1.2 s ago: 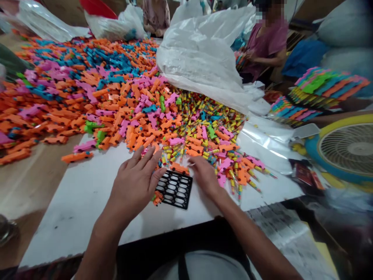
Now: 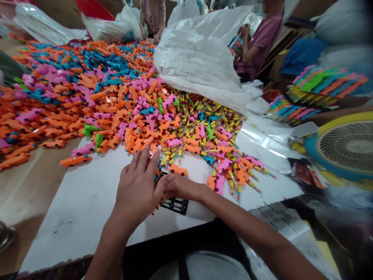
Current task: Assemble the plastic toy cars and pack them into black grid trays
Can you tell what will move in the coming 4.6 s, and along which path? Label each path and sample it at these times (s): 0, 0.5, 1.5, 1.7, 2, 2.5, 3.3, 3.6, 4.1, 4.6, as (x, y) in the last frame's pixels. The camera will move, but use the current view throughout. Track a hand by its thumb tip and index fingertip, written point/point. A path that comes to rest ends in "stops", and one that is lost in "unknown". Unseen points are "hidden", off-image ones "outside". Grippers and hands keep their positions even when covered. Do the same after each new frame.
orange toy car pencil: hidden hidden (176, 174) (168, 187) hidden hidden hidden hidden hidden hidden
orange toy car pencil: (192, 142) (192, 142) (192, 142) (192, 142) (193, 143) (177, 167) hidden hidden hidden hidden
pink toy car pencil: (202, 131) (202, 131) (202, 131) (202, 131) (202, 131) (202, 131) (202, 131) (202, 131) (186, 158) (180, 175)
left hand: (171, 174)/(158, 150) (167, 172)/(159, 152) (168, 172)/(162, 153) (169, 173)/(162, 153) (169, 172)/(162, 152) (172, 167)/(163, 149) stops
right hand: (161, 197)/(159, 198) (205, 155)/(203, 153) (172, 186)/(171, 188) (169, 191)/(162, 190) (192, 159)/(189, 156) (174, 180)/(175, 177) (170, 185)/(169, 188) (202, 146)/(201, 144) (176, 174)/(177, 169) (172, 184)/(171, 180)

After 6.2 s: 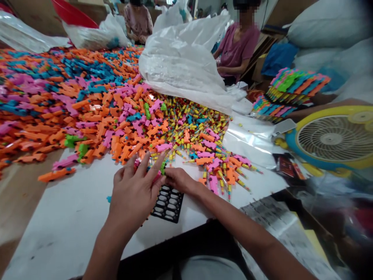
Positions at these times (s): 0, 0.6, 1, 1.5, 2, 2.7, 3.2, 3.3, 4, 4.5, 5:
orange toy car pencil: (186, 136) (186, 136) (181, 162) (169, 192) hidden hidden hidden hidden hidden hidden hidden
orange toy car pencil: hidden hidden hidden hidden hidden hidden (175, 170) (175, 170) (166, 196) (160, 201) (151, 205)
left hand: (161, 176)/(161, 157) (157, 171)/(159, 160) (164, 180)/(161, 160) (164, 181)/(161, 160) (168, 181)/(159, 158) (155, 193)/(146, 166) (147, 195)/(141, 171) (146, 196)/(141, 171) (148, 195)/(144, 171) (148, 194)/(143, 171) (152, 195)/(142, 171)
right hand: (163, 182)/(162, 182) (187, 148)/(190, 149) (175, 182)/(178, 176) (161, 209)/(163, 206) (197, 189)/(199, 175) (181, 167)/(194, 147) (175, 163)/(171, 164) (172, 161)/(168, 162) (157, 209)/(156, 206) (157, 213)/(153, 212) (153, 217)/(156, 216)

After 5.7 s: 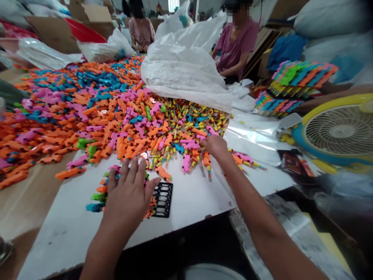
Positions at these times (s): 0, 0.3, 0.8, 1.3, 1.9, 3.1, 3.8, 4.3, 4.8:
pink toy car pencil: hidden (199, 149) (160, 190) hidden hidden hidden hidden hidden hidden
pink toy car pencil: hidden hidden (189, 149) (189, 148) (162, 175) hidden hidden hidden hidden
pink toy car pencil: hidden hidden hidden hidden (181, 146) (181, 146) (155, 179) hidden hidden
pink toy car pencil: (186, 163) (186, 163) (186, 163) (186, 163) (186, 163) (186, 163) (186, 163) (186, 163) (165, 167)
left hand: (155, 180)/(142, 160) (156, 181)/(144, 161) (157, 182)/(145, 161) (154, 181)/(145, 162) (154, 180)/(145, 161) (154, 181)/(146, 161) (155, 184)/(156, 163) (155, 187)/(162, 170) (154, 188)/(161, 168)
right hand: (202, 142)/(207, 144) (199, 157)/(202, 160) (161, 198)/(159, 200) (192, 159)/(186, 155) (159, 191)/(160, 187) (191, 156)/(191, 154) (159, 190)/(156, 189) (184, 168)/(177, 167) (160, 181)/(161, 177)

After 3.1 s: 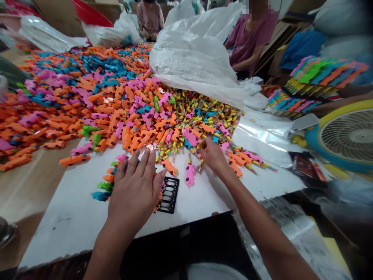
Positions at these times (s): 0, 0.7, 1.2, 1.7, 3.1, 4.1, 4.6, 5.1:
pink toy car pencil: (190, 138) (164, 171) hidden hidden hidden hidden hidden hidden
pink toy car pencil: (190, 173) (190, 173) (190, 173) (173, 160) (165, 212) stops
left hand: (164, 174)/(154, 152) (164, 176)/(164, 155) (163, 180)/(170, 162) (163, 181)/(169, 161) (167, 182)/(164, 159) (166, 185)/(170, 159) (166, 184)/(169, 159) (166, 184)/(167, 159)
right hand: (199, 150)/(198, 148) (164, 182)/(161, 181) (190, 162)/(182, 161) (166, 174)/(167, 170) (204, 156)/(209, 160) (165, 183)/(164, 178) (168, 180)/(164, 179) (167, 179)/(164, 177)

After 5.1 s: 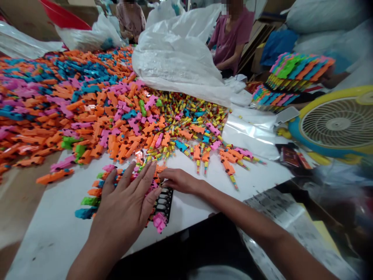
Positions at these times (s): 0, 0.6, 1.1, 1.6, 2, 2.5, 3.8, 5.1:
black grid tray: (161, 205) (161, 205) (161, 205) (161, 205) (161, 205) (161, 205) (161, 205) (142, 215)
blue toy car pencil: hidden hidden (177, 191) (166, 214) (166, 214) (166, 214) (166, 214) hidden
orange toy car pencil: (196, 153) (196, 153) (196, 153) (196, 153) (191, 154) (170, 189) (165, 204) hidden
left hand: (158, 193)/(157, 165) (155, 187)/(159, 164) (167, 197)/(158, 166) (171, 198)/(158, 166) (170, 198)/(158, 166) (169, 198)/(159, 166) (165, 195)/(160, 166) (151, 225)/(153, 221)
right hand: (161, 185)/(158, 183) (189, 156)/(190, 152) (173, 208)/(170, 204) (183, 181)/(184, 177) (192, 172)/(193, 169) (169, 204)/(167, 205) (172, 209)/(168, 205) (162, 213)/(157, 210)

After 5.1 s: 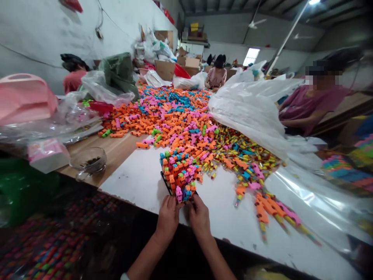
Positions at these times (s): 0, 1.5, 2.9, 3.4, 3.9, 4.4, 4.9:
black grid tray: (178, 191) (189, 187) stops
orange toy car pencil: hidden hidden hidden hidden (206, 178) (194, 185) hidden
blue toy car pencil: hidden hidden hidden (251, 169) (251, 169) (251, 169) (243, 178)
left hand: (180, 202)/(181, 202) (170, 191)/(170, 174) (197, 176)/(207, 160) (198, 176)/(206, 159) (203, 176)/(204, 161) stops
right hand: (189, 201)/(186, 198) (241, 194)/(244, 196) (245, 188)/(242, 186) (253, 171)/(250, 173) (197, 187)/(196, 186) (193, 193)/(190, 190) (230, 194)/(230, 193)

